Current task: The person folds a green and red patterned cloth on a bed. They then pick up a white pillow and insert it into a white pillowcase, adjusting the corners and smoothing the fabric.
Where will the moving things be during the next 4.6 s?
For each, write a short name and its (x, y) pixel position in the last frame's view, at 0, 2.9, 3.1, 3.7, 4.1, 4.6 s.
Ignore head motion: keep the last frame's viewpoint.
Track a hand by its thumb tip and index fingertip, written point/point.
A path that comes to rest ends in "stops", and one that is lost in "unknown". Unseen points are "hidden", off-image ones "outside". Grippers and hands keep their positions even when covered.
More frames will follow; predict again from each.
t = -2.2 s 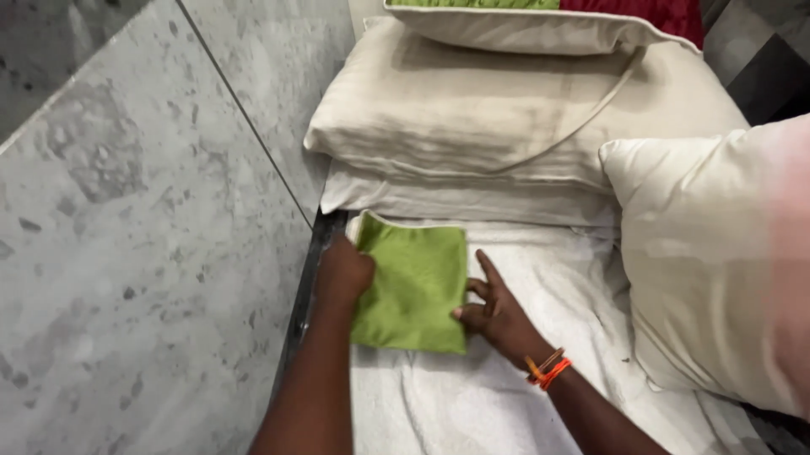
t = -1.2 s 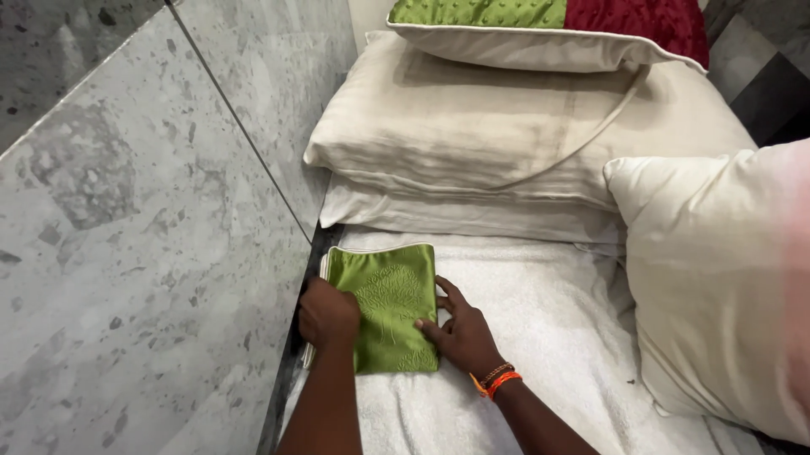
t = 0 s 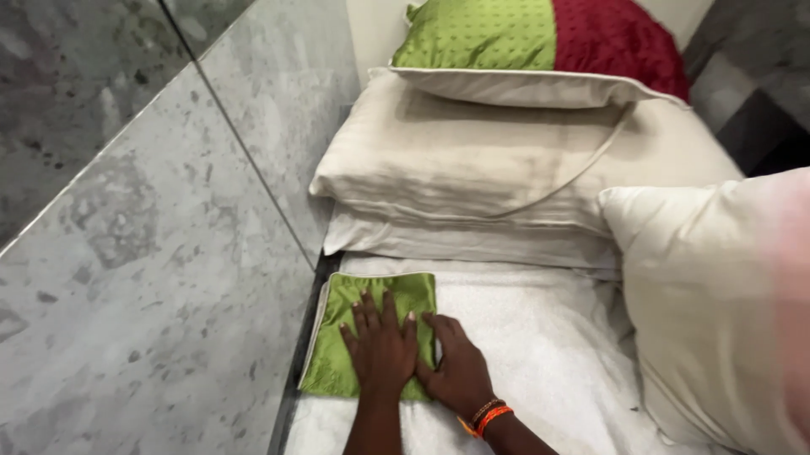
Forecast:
pink and white pillow: (734, 318) outside outside outside stops
left hand: (411, 314)/(383, 287) (465, 350)/(448, 315) (467, 354)/(449, 320) (465, 360)/(448, 327) (461, 341)/(443, 296) (461, 314)/(448, 281)
right hand: (418, 361)/(426, 312) (705, 398)/outside (649, 385)/(753, 396) (648, 390)/(708, 357) (645, 338)/(696, 308) (551, 135)/(582, 36)

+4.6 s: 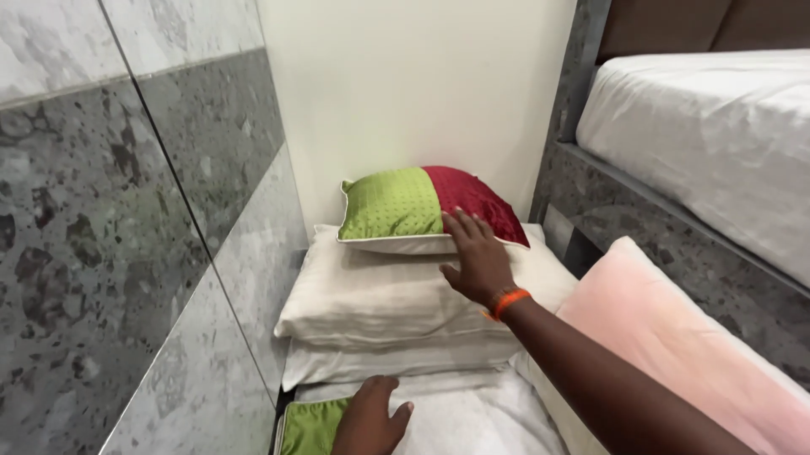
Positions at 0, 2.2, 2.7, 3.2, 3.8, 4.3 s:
green, red and cream cushion cover: (428, 209) (451, 385) (440, 305) (454, 398) (443, 391) (450, 411)
left hand: (409, 410)/(395, 384) (392, 378)/(384, 372) (378, 364)/(360, 358) (377, 361)/(370, 364) (342, 352)/(350, 359) (306, 365)/(343, 354)

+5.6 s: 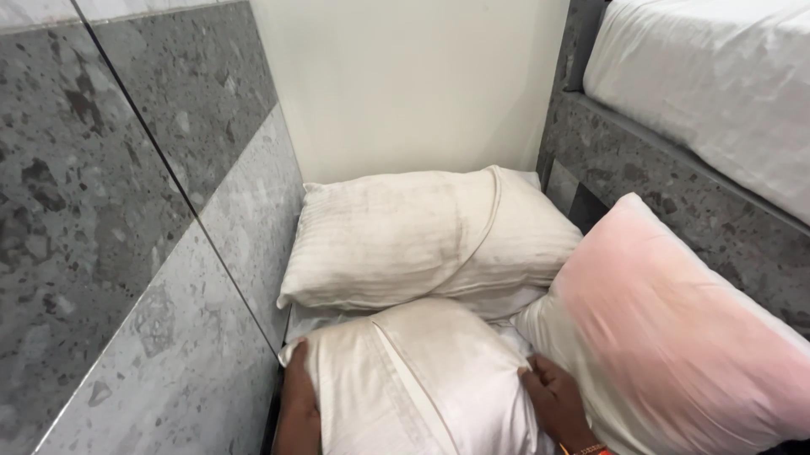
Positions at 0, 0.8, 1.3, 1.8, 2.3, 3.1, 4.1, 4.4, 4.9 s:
green, red and cream cushion cover: (420, 385) (457, 350) (450, 344) (450, 344) (460, 340) (459, 341) (463, 337) (458, 336) (467, 329)
left hand: (306, 338)/(317, 349) (346, 367)/(364, 386) (392, 373)/(392, 411) (407, 380)/(370, 400) (409, 414)/(381, 397) (428, 385)/(429, 381) (455, 404)/(440, 393) (457, 417)/(454, 395) (460, 412)/(454, 379)
right hand: (518, 374)/(519, 377) (527, 297)/(529, 294) (489, 317)/(488, 299) (492, 428)/(501, 419) (519, 381)/(514, 381) (524, 341)/(525, 363) (540, 339)/(506, 367) (477, 392)/(538, 370) (516, 380)/(509, 380)

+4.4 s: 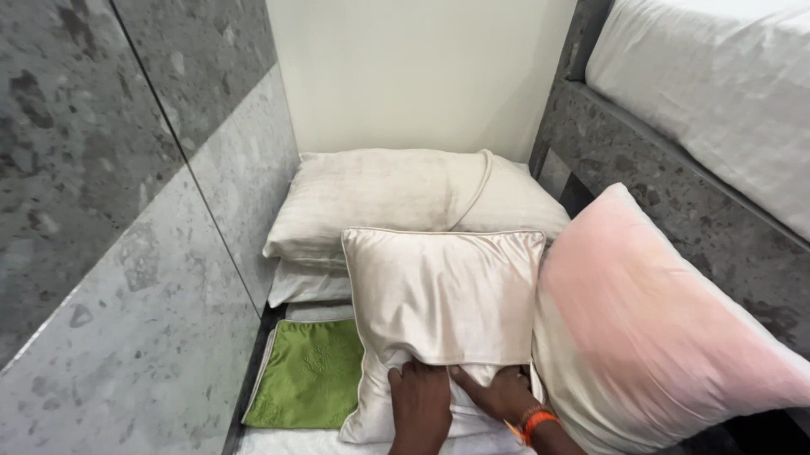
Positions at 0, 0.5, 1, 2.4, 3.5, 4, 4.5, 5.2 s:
green, red and cream cushion cover: (443, 318) (451, 311) (444, 307) (449, 303) (453, 299) (447, 298) (446, 298) (455, 264)
white cushion insert: (466, 389) (480, 384) (478, 375) (489, 373) (484, 375) (495, 378) (492, 380) (480, 338)
left hand: (434, 393)/(434, 372) (438, 389)/(435, 358) (452, 391)/(426, 356) (467, 401)/(436, 344) (446, 407)/(442, 345) (443, 397)/(438, 348) (437, 386)/(439, 343) (403, 425)/(419, 352)
right hand: (457, 374)/(518, 358) (494, 362)/(489, 364) (505, 358)/(497, 354) (514, 388)/(530, 362) (516, 368)/(536, 353) (465, 400)/(454, 404) (462, 387)/(453, 399) (494, 353)/(486, 355)

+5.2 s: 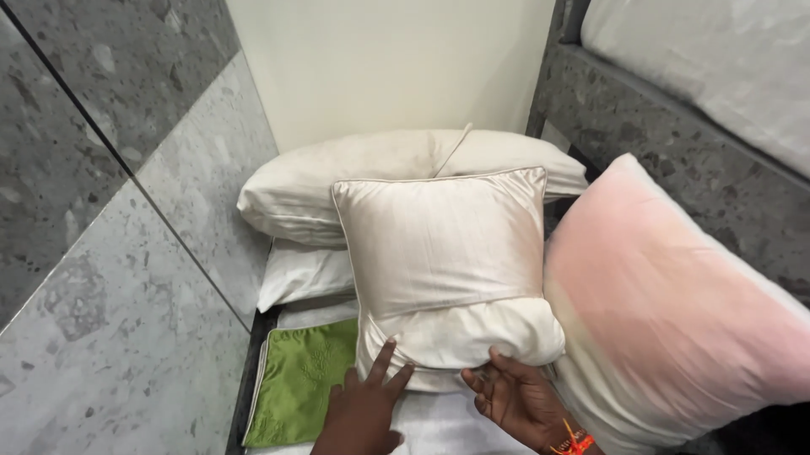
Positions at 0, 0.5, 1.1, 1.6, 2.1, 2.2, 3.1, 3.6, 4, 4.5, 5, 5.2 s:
green, red and cream cushion cover: (445, 255) (438, 270) (444, 253) (447, 253) (447, 254) (451, 257) (447, 251) (445, 266) (440, 276) (435, 280) (442, 276) (441, 271)
white cushion insert: (478, 335) (467, 354) (470, 342) (468, 343) (471, 343) (475, 347) (469, 344) (463, 361) (455, 370) (445, 377) (453, 372) (455, 372)
left hand: (400, 439)/(413, 355) (408, 356)/(363, 335) (406, 347)/(371, 345) (396, 352)/(374, 335) (398, 364)/(391, 330) (401, 366)/(394, 327) (397, 359)/(390, 326) (386, 375)/(378, 354) (366, 338)/(357, 336) (417, 362)/(349, 322) (411, 348)/(396, 352) (413, 341)/(403, 347)
right hand: (496, 351)/(487, 353) (468, 360)/(453, 379) (453, 359)/(444, 364) (471, 344)/(457, 354) (446, 363)/(434, 358) (429, 370)/(434, 369) (438, 353)/(432, 360) (423, 369)/(421, 377) (417, 397)/(415, 398) (473, 338)/(484, 342) (493, 338)/(518, 332) (500, 332)/(518, 325)

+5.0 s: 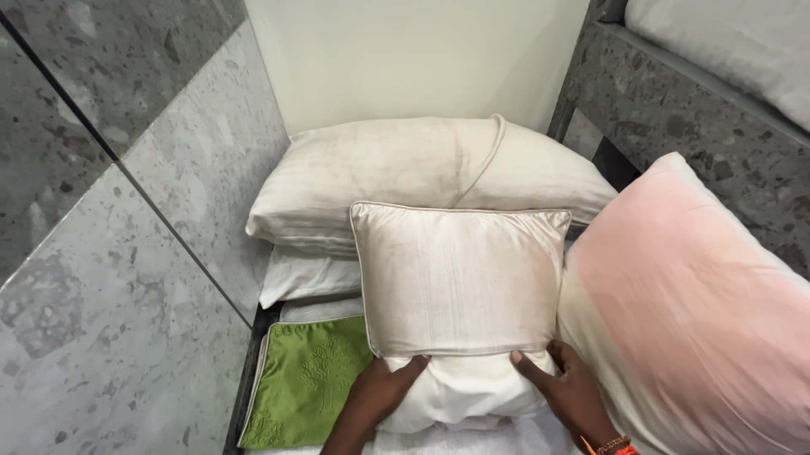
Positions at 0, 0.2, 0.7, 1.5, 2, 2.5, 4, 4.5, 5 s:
green, red and cream cushion cover: (461, 281) (461, 276) (475, 236) (455, 279) (450, 263) (445, 267) (450, 276) stops
white cushion insert: (468, 389) (471, 389) (486, 352) (479, 381) (465, 371) (456, 375) (462, 382) stops
left hand: (424, 361)/(405, 361) (428, 355)/(414, 357) (433, 333)/(412, 333) (428, 372)/(398, 376) (396, 339)/(389, 354) (386, 344)/(381, 369) (419, 395)/(388, 357) (399, 404)/(390, 368) (421, 365)/(398, 372)
right hand: (516, 355)/(542, 347) (525, 349)/(541, 339) (547, 326)/(553, 290) (516, 355)/(534, 328) (520, 356)/(518, 338) (511, 349)/(518, 347) (512, 388)/(522, 350) (526, 399)/(528, 348) (504, 373)/(513, 343)

